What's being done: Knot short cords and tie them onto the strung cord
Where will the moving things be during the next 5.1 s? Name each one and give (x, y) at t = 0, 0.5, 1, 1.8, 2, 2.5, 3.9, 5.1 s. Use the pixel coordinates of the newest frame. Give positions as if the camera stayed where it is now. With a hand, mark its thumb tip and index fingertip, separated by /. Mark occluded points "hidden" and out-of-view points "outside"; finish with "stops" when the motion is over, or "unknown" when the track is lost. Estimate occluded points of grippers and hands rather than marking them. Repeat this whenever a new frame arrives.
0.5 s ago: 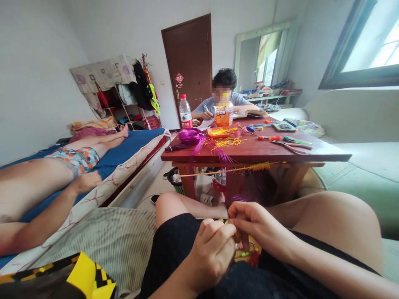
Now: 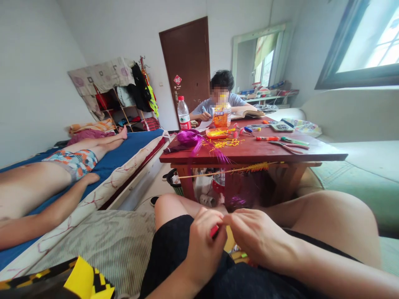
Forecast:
left hand: (227, 226)/(231, 232) (232, 230)/(233, 239) (232, 232)/(232, 240) (231, 240)/(239, 245) (233, 237)/(229, 241) (226, 238)/(234, 244) (227, 245)/(238, 246) (235, 244)/(232, 249)
right hand: (230, 225)/(227, 232) (230, 226)/(228, 234) (232, 236)/(226, 240) (223, 217)/(228, 227) (236, 247)/(227, 250) (221, 223)/(226, 232) (219, 220)/(227, 231) (238, 247)/(229, 250)

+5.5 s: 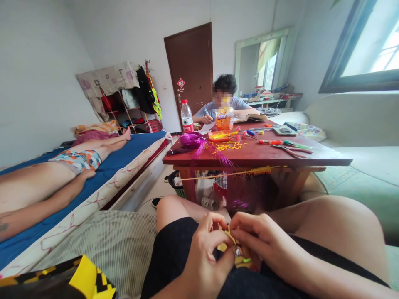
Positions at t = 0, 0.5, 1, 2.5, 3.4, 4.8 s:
short yellow cord piece: (229, 234) hidden hidden (234, 261) (234, 265) hidden
left hand: (236, 246)/(240, 256) (230, 247)/(236, 253) (228, 238)/(235, 240) (229, 265)/(231, 272) (230, 268)/(235, 270) (240, 267)/(233, 262)
right hand: (227, 231)/(234, 246) (228, 231)/(230, 237) (235, 236)/(230, 242) (237, 266)/(236, 277) (237, 270)/(236, 282) (242, 269)/(238, 285)

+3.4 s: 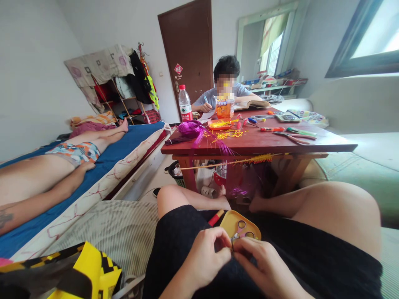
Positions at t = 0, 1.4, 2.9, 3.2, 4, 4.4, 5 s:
short yellow cord piece: (233, 248) hidden hidden (236, 237) (233, 246) (233, 245) (229, 247)
left hand: (229, 251)/(233, 252) (238, 250)/(231, 245) (230, 239)/(234, 246) (237, 260)/(238, 266) (246, 273)/(246, 290) (231, 246)/(232, 260) (229, 246)/(229, 262)
right hand: (235, 252)/(234, 262) (240, 251)/(236, 266) (234, 250)/(232, 261) (234, 244)/(236, 250) (235, 256)/(233, 258) (236, 249)/(233, 255) (234, 261)/(230, 270)

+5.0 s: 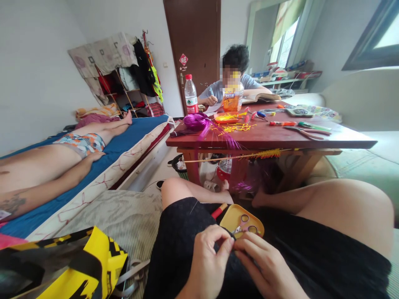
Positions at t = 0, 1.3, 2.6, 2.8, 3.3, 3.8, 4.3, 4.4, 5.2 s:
short yellow cord piece: (233, 238) (241, 250) (241, 249) (241, 249) (240, 241) (228, 225) (230, 224) (231, 225) (239, 234)
green-handled needle tool: hidden hidden (247, 234) (247, 234) (247, 234) (247, 234) (257, 222) (258, 221) (253, 243)
left hand: (233, 237)/(233, 252) (233, 247)/(236, 261) (234, 247)/(238, 261) (239, 243)/(238, 259) (241, 239)/(239, 249) (223, 218)/(219, 228) (225, 218)/(223, 230) (227, 219)/(225, 230) (239, 235)/(239, 244)
right hand: (238, 251)/(233, 259) (240, 249)/(248, 260) (244, 248)/(248, 261) (245, 253)/(241, 257) (244, 252)/(235, 253) (249, 221)/(247, 224) unknown

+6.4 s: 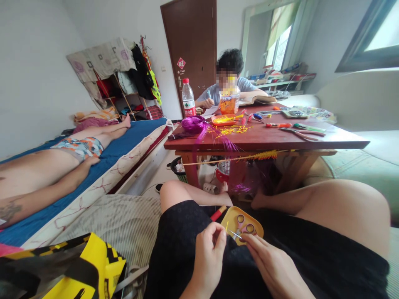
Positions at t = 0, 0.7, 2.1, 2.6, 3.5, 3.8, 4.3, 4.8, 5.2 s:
red thread spool on cardboard tube: (218, 213) (218, 213) (218, 213) (222, 210) (240, 247) (250, 266) outside outside (261, 293)
short yellow cord piece: (226, 226) (227, 227) (238, 236) (260, 219) (254, 240) (265, 231) hidden hidden hidden
green-handled needle tool: (240, 237) (243, 237) (242, 235) (274, 221) (291, 247) (301, 261) (269, 273) (264, 273) (277, 258)
left hand: (226, 229)/(229, 239) (226, 228)/(226, 236) (237, 239)/(235, 247) (223, 205)/(220, 202) (255, 269)/(248, 256) (268, 276)/(256, 281) outside outside outside/(255, 285)
right hand: (250, 244)/(238, 239) (247, 243)/(238, 243) (244, 241)/(236, 242) (261, 216)/(258, 227) (258, 251)/(261, 267) (263, 241)/(259, 256) (245, 267)/(260, 282) (247, 256)/(260, 277) (256, 237)/(262, 256)

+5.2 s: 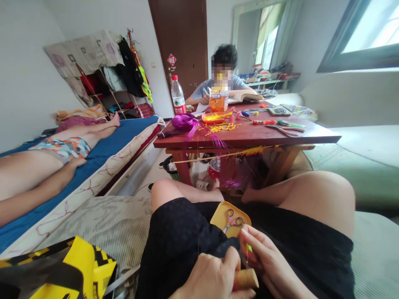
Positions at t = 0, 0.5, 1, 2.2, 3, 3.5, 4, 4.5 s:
red thread spool on cardboard tube: (244, 280) (251, 293) outside (251, 293) (248, 280) (200, 229) (215, 204) (214, 206)
short yellow cord piece: hidden hidden hidden hidden hidden (285, 208) (272, 201) (257, 207)
green-handled needle tool: (248, 245) (234, 258) (235, 254) (232, 252) (244, 253) (264, 221) (284, 190) (264, 194)
left hand: (254, 297)/(241, 274) (241, 252)/(243, 262) outside outside/(241, 290) (261, 287)/(249, 283) (196, 205)/(204, 210) (216, 199)/(214, 197) (217, 203)/(214, 200)
right hand: (240, 229)/(247, 246) (234, 256)/(245, 269) (230, 254)/(241, 269) (227, 252)/(241, 263) (235, 236)/(243, 251) (291, 200)/(294, 218) (275, 192)/(278, 208) (258, 196)/(263, 214)

